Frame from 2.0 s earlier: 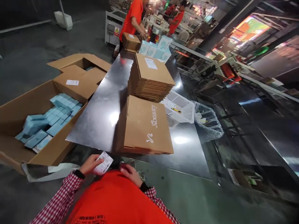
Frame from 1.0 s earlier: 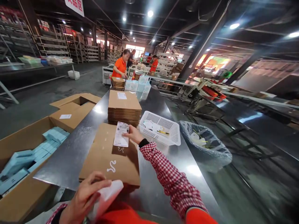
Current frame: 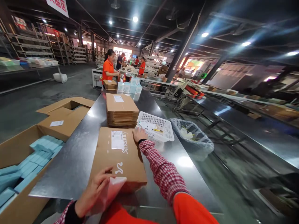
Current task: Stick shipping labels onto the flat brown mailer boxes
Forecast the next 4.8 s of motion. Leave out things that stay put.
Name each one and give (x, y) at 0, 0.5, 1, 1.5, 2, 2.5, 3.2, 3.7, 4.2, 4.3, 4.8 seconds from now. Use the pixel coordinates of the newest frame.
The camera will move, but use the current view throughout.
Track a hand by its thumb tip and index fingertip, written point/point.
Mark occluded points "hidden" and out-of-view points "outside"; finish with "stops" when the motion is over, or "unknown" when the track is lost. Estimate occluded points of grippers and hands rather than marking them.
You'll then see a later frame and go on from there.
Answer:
white label backing strip: (110, 192) (108, 202) (115, 193) (105, 196) (110, 191) (112, 201) (98, 211) (106, 205) (128, 222) (117, 216) (110, 204)
flat brown mailer box: (119, 156) (124, 158) (166, 172) (162, 170) (162, 170) (162, 170) (162, 170) hidden hidden hidden hidden
flat brown mailer box: hidden hidden (118, 156) (118, 156) (118, 156) (118, 156) (117, 159) (158, 160) (165, 170) stops
white shipping label: (118, 139) (126, 141) (163, 160) (160, 160) (160, 160) (160, 160) (160, 160) hidden hidden hidden hidden
white shipping label: hidden hidden hidden (105, 189) (111, 188) (119, 142) (120, 143) (158, 145) (162, 162) stops
left hand: (107, 179)/(112, 178) (105, 190)/(109, 188) (107, 183)/(112, 180) (103, 205)/(102, 183) (104, 191)/(105, 180) (107, 189)/(110, 185) (94, 194)/(96, 194) (100, 195)/(101, 192) (108, 219)/(117, 208) (96, 214)/(100, 197) (111, 203)/(107, 191)
right hand: (131, 133)/(134, 130) (150, 162)/(148, 157) (157, 179)/(154, 162) (110, 201)/(107, 195) (126, 172)/(122, 174) (118, 141)/(120, 132) (137, 150)/(138, 153) (182, 172)/(180, 169) outside/(129, 205) outside/(121, 221) (118, 203)/(114, 191)

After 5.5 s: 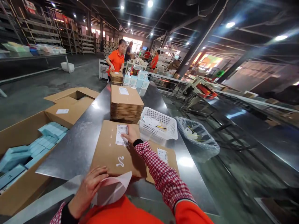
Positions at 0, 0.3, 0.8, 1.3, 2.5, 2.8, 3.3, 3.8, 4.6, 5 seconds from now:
white label backing strip: (114, 189) (113, 188) (110, 182) (114, 188) (97, 185) (98, 187) (110, 189) (96, 186) (103, 197) outside
flat brown mailer box: (118, 149) (118, 149) (122, 149) (170, 174) (164, 168) stops
flat brown mailer box: hidden hidden hidden (117, 148) (117, 148) (117, 148) (117, 148) (117, 148) (171, 166) (174, 169)
white shipping label: (122, 135) (123, 131) (127, 136) (170, 165) (166, 161) (166, 161) (166, 161) (166, 161) hidden hidden
white shipping label: hidden hidden hidden hidden (100, 183) (101, 183) (121, 133) (120, 135) (170, 154) (173, 160)
left hand: (105, 181)/(109, 176) (104, 180)/(109, 177) (97, 177)/(100, 174) (97, 184)/(101, 178) (97, 186)/(93, 176) (97, 183)/(98, 178) (98, 179)/(103, 174) (97, 177)/(102, 173) (97, 195)/(103, 183) outside/(81, 217)
right hand: (122, 134)/(126, 125) (116, 135)/(119, 126) (141, 146)/(143, 147) (172, 164)/(171, 157) (106, 182)/(105, 180) (114, 174)/(109, 173) (121, 131)/(124, 124) (123, 131)/(126, 126) (183, 163)/(184, 161) outside

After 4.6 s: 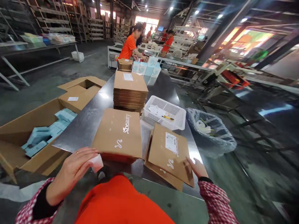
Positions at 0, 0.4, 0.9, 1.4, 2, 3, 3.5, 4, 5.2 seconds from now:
white label backing strip: (96, 164) (71, 186) (90, 165) (105, 152) (111, 163) (104, 162) (96, 167) (100, 160) (102, 159)
flat brown mailer box: (119, 133) (119, 133) (119, 133) (119, 133) (119, 133) (166, 152) (173, 159) stops
white shipping label: (171, 143) (175, 149) (175, 149) (175, 149) (175, 149) hidden hidden hidden hidden
white shipping label: hidden hidden (91, 164) (110, 147) (122, 121) (169, 140) (176, 152) stops
white shipping label: hidden hidden hidden hidden hidden hidden hidden (104, 160) (120, 122)
left hand: (91, 162)/(97, 154) (48, 183)/(70, 168) (87, 173)/(84, 160) (98, 155)/(99, 150) (101, 155)/(104, 154) (91, 152)/(95, 151) (86, 163)/(90, 155) (96, 155)/(98, 153) (97, 154)/(99, 154)
right hand: (183, 151)/(185, 151) (90, 194)/(77, 182) (93, 169)/(94, 165) (124, 136)/(121, 136) (121, 122)/(127, 113) (182, 152)/(181, 153) (103, 169)/(103, 167) (111, 145)/(109, 146) (134, 124)/(139, 124)

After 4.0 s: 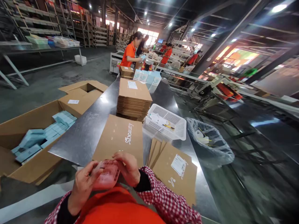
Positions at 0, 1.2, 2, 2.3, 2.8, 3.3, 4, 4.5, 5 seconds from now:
white label backing strip: (106, 174) (104, 171) (97, 173) (103, 187) (104, 182) (110, 167) (111, 169) (112, 170) (104, 169)
flat brown mailer box: (121, 141) (120, 142) (157, 158) (177, 168) (177, 168) (177, 168) (177, 168) (177, 168) hidden
flat brown mailer box: hidden hidden (125, 137) (125, 137) (125, 137) (125, 137) (125, 137) (123, 139) (138, 148)
white shipping label: (107, 172) (123, 130) (155, 147) (173, 156) (173, 156) (173, 156) (173, 156) (173, 156) hidden
white shipping label: hidden hidden hidden hidden (104, 177) (114, 164) (126, 128) (126, 128) (139, 138)
left hand: (101, 169)/(102, 166) (99, 165)/(101, 165) (88, 170)/(93, 167) (86, 179)/(97, 175) (102, 187)/(99, 172) (105, 170)/(106, 162) (110, 164)/(114, 164) (108, 164)/(112, 163) (97, 167)/(102, 165)
right hand: (118, 158)/(116, 158) (137, 133)/(142, 133) unknown

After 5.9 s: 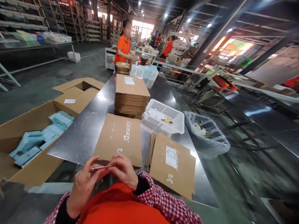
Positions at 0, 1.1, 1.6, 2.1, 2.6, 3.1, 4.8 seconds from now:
white label backing strip: (100, 168) (103, 168) (105, 176) (110, 175) (105, 169) (109, 169) (127, 158)
flat brown mailer box: (119, 140) (119, 140) (121, 141) (173, 165) (182, 164) stops
white shipping label: (103, 167) (121, 126) (124, 130) (175, 156) (181, 156) stops
white shipping label: hidden hidden hidden hidden (107, 168) (110, 167) (123, 132)
left hand: (102, 168)/(100, 158) (101, 163)/(106, 160) (99, 168)/(103, 167) (103, 173)/(109, 167) (102, 171)/(98, 154) (107, 160)/(105, 152) (122, 146)/(123, 149)
right hand: (108, 167)/(107, 166) (115, 128)/(120, 121) (139, 141)/(140, 140) (175, 158)/(175, 152) (109, 175)/(106, 172) (118, 157)/(113, 157) (129, 123)/(126, 120)

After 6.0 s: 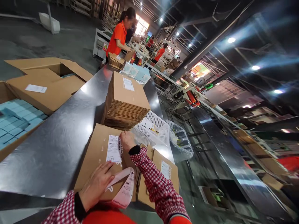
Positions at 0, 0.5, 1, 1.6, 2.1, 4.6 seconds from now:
white label backing strip: (123, 187) (123, 187) (123, 187) (124, 187) (122, 188) outside
white shipping label: (114, 149) (114, 149) (116, 151) (116, 152) (117, 150) (187, 212)
left hand: (112, 175)/(113, 177) (113, 175)/(112, 176) (113, 173)/(114, 173) (113, 173)/(114, 172) (112, 174)/(115, 170) outside
right hand: (121, 137)/(121, 137) (120, 138)/(118, 138) (119, 141)/(118, 139) (121, 140)/(118, 141) (119, 139)/(118, 139) outside/(151, 194)

